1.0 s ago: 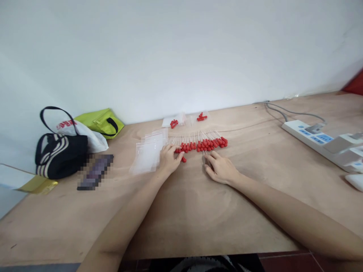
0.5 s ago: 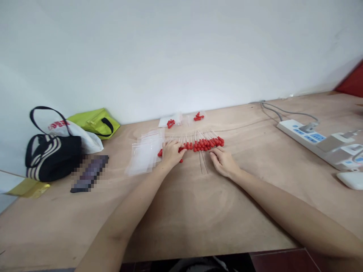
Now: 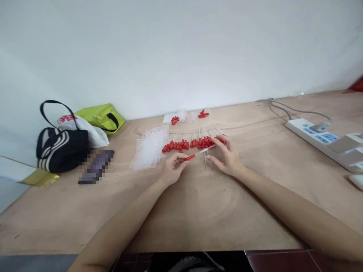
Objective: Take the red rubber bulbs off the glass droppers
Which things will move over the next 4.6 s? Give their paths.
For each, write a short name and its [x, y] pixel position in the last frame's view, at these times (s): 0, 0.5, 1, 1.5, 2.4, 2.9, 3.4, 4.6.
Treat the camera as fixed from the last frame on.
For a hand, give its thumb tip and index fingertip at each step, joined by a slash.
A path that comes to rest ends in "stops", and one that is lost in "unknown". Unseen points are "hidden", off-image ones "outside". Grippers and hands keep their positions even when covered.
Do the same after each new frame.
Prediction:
red rubber bulb: [190, 157] [193, 160] [194, 164] [193, 164] [180, 154] stops
clear glass dropper tube: [204, 150] [204, 160] [203, 164] [202, 164] [204, 154] hidden hidden hidden
left hand: [189, 161]/[187, 157] [194, 165]/[193, 161] [193, 164]/[193, 167] [192, 164]/[191, 168] [175, 157]/[178, 154] [182, 160]/[183, 155] [196, 145]/[193, 145] [195, 165]/[198, 160]
right hand: [210, 157]/[210, 141] [207, 162]/[204, 159] [205, 164]/[205, 165] [206, 166]/[206, 166] [203, 159]/[200, 158] [195, 170]/[199, 157] [206, 162]/[206, 156] [207, 163]/[204, 160]

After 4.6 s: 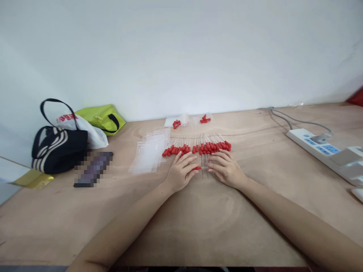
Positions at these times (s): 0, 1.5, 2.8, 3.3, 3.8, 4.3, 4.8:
red rubber bulb: [197, 168] [180, 161] [174, 161] [174, 161] hidden hidden hidden
clear glass dropper tube: [206, 168] [214, 162] hidden hidden hidden hidden hidden
red rubber bulb: hidden hidden [166, 150] [166, 148] [192, 163] [195, 167] [195, 170]
clear glass dropper tube: hidden hidden hidden [170, 140] [203, 163] [204, 167] [204, 170]
left hand: [198, 172]/[200, 166] [178, 163]/[181, 159] [172, 148]/[168, 150] [168, 146]/[166, 151] [188, 164]/[188, 165] [196, 170]/[196, 165] [194, 170]/[193, 171]
right hand: [210, 170]/[206, 167] [218, 163]/[214, 159] [209, 165]/[210, 159] [211, 162]/[212, 161] [209, 166]/[205, 159] [208, 168]/[204, 166] [208, 172]/[207, 170]

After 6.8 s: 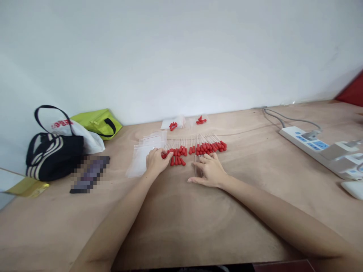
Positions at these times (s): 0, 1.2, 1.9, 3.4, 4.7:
red rubber bulb: [164, 154] [192, 169] [177, 165] hidden hidden
clear glass dropper tube: hidden [202, 169] [212, 169] hidden hidden
left hand: [171, 153]/[166, 155] [191, 172]/[191, 166] [182, 169]/[183, 170] [186, 153]/[180, 152] [197, 177]/[198, 166]
right hand: [189, 182]/[193, 166] [205, 171]/[203, 169] [212, 171]/[211, 172] [206, 166]/[208, 163] [205, 173]/[202, 170]

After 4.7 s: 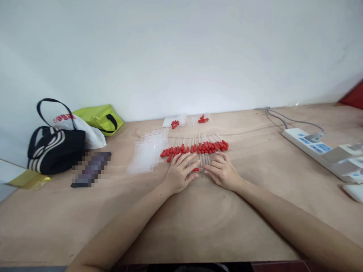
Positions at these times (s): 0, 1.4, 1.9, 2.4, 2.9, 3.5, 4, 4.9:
red rubber bulb: [195, 171] [194, 172] [163, 153] [169, 156] hidden hidden hidden hidden
clear glass dropper tube: [203, 171] [202, 172] [209, 159] hidden hidden hidden hidden hidden
red rubber bulb: hidden hidden hidden hidden hidden [176, 145] [188, 161] [189, 166]
clear glass dropper tube: hidden hidden hidden hidden hidden [180, 137] [199, 151] [205, 168]
left hand: [198, 175]/[199, 164] [192, 172]/[196, 173] [167, 155]/[168, 151] [172, 156]/[170, 156] [176, 155]/[173, 156] [179, 144]/[177, 147] [188, 163]/[186, 164] [186, 166]/[187, 168]
right hand: [206, 172]/[203, 168] [209, 174]/[206, 173] [211, 162]/[207, 160] [200, 163]/[199, 162] [193, 171]/[200, 167] [209, 160]/[207, 159] [212, 156]/[212, 147] [211, 168]/[208, 168]

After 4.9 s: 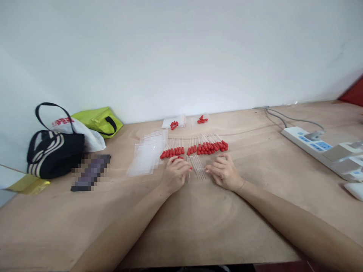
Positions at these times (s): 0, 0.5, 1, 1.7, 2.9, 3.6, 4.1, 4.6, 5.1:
red rubber bulb: [189, 168] [180, 168] hidden hidden hidden hidden hidden hidden hidden
clear glass dropper tube: [205, 169] [208, 159] hidden hidden hidden hidden hidden hidden hidden
red rubber bulb: hidden hidden hidden hidden [174, 145] [194, 168] [194, 173] [177, 163] [169, 159]
clear glass dropper tube: hidden hidden hidden hidden [177, 137] [201, 168] [202, 173] [211, 163] [208, 162]
left hand: [186, 167]/[187, 170] [189, 185]/[182, 172] [175, 160]/[176, 164] [186, 157]/[179, 156] [176, 146]/[174, 150] [190, 170]/[190, 170] [195, 175]/[194, 175] [176, 164]/[178, 162] [173, 159]/[170, 158]
right hand: [211, 169]/[208, 169] [213, 163]/[206, 158] [203, 169]/[201, 168] [205, 169]/[201, 166] [205, 168]/[203, 164] [205, 169]/[201, 167] [205, 174]/[203, 174] [214, 164]/[210, 162] [213, 163]/[208, 160]

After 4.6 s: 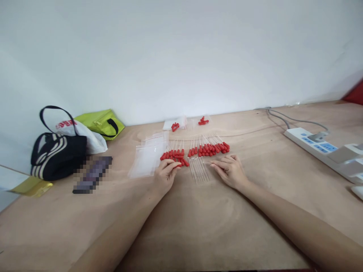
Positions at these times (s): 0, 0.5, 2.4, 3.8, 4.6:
red rubber bulb: [178, 165] [170, 161] hidden hidden hidden
red rubber bulb: hidden hidden hidden [194, 179] [163, 155]
clear glass dropper tube: hidden hidden hidden [202, 178] [212, 164]
left hand: [177, 166]/[180, 164] [175, 161]/[171, 160] unknown
right hand: [215, 166]/[212, 164] [215, 165]/[210, 162] [211, 173]/[212, 177] [209, 178]/[205, 178] [217, 165]/[212, 163]

